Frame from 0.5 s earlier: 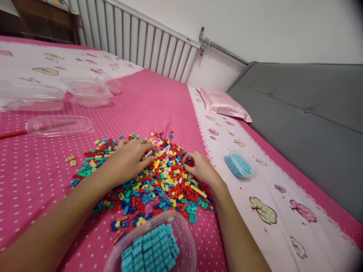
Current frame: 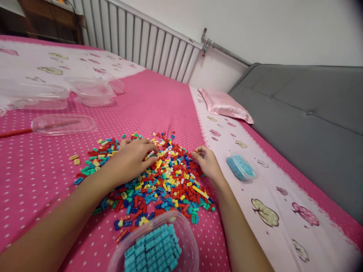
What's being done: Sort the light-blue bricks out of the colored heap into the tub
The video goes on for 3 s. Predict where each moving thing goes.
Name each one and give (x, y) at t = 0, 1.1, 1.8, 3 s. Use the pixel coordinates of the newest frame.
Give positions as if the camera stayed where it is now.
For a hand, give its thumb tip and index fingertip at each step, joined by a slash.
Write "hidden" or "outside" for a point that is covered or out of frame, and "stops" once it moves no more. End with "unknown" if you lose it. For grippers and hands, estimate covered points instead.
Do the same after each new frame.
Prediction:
right hand: (189, 152)/(190, 149) (192, 150)/(190, 149) (182, 159)/(183, 158) (182, 155)/(184, 157)

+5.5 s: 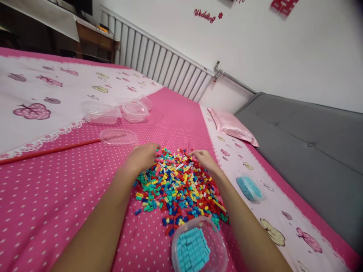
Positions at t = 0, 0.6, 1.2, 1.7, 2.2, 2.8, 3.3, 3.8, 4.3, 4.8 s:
small light-blue brick: hidden hidden hidden hidden hidden hidden hidden (228, 172) (222, 182) (219, 186)
left hand: (154, 154)/(159, 150) (158, 151)/(159, 146) (158, 151)/(159, 147) (159, 152)/(159, 147) (160, 152)/(159, 147) (161, 153)/(160, 148) (152, 147)/(151, 147) (153, 148)/(156, 148) (202, 168)/(202, 168) (219, 195)/(216, 190)

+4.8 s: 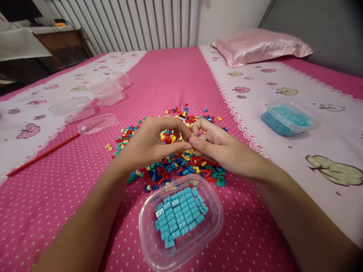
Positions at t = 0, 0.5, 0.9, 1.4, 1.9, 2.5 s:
small light-blue brick: (193, 137) (190, 144) (204, 183) hidden hidden hidden
handful of light-blue bricks: hidden (205, 144) (228, 175) hidden hidden hidden
left hand: (194, 149)/(190, 143) (191, 150)/(187, 146) (179, 159)/(180, 161) (172, 195)/(170, 192) (187, 165)/(184, 159) (178, 200)/(169, 188)
right hand: (185, 135)/(196, 140) (190, 146)/(193, 148) (204, 181)/(213, 180) (214, 189)/(201, 179) (206, 188)/(199, 181) (206, 196)/(211, 196)

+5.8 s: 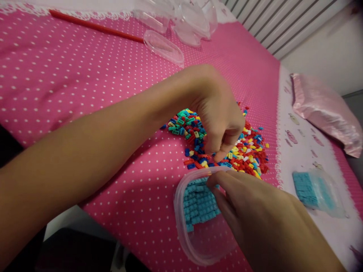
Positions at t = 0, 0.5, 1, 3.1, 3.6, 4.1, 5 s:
left hand: (206, 146)/(212, 162) (208, 147)/(212, 164) (226, 147)/(221, 151) (262, 136)/(247, 138) (244, 138)/(230, 143) stops

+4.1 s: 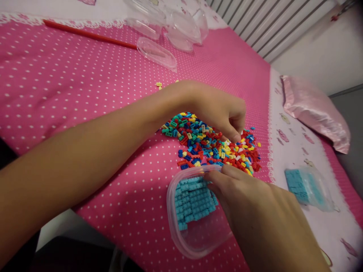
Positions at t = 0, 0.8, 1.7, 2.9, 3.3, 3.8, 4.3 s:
small light-blue brick: hidden (279, 153) hidden hidden hidden (243, 140) (233, 161)
left hand: (235, 142)/(224, 146) (234, 141)/(224, 144) (262, 136)/(273, 141) (236, 133)/(238, 135) (233, 140)/(233, 138) (239, 139)/(229, 135) (234, 120)/(231, 114)
right hand: (226, 190)/(206, 179) (272, 139)/(272, 153) (254, 131)/(260, 136) (240, 129)/(234, 137) (231, 137)/(229, 142) (232, 139)/(231, 139) (235, 161)/(233, 162)

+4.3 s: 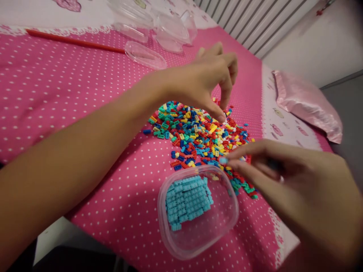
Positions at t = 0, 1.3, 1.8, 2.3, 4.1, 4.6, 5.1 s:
left hand: (224, 119)/(222, 113) (217, 127)/(214, 124) (222, 128)/(221, 127) (244, 131)/(241, 126) (238, 89)/(239, 85) (243, 113)/(240, 115) (244, 119)/(239, 123)
right hand: (225, 160)/(223, 161) (187, 198)/(183, 210) (216, 175)/(206, 179) (246, 124)/(236, 131) (211, 205)/(218, 216) (210, 200)/(190, 201) (205, 198)/(186, 195)

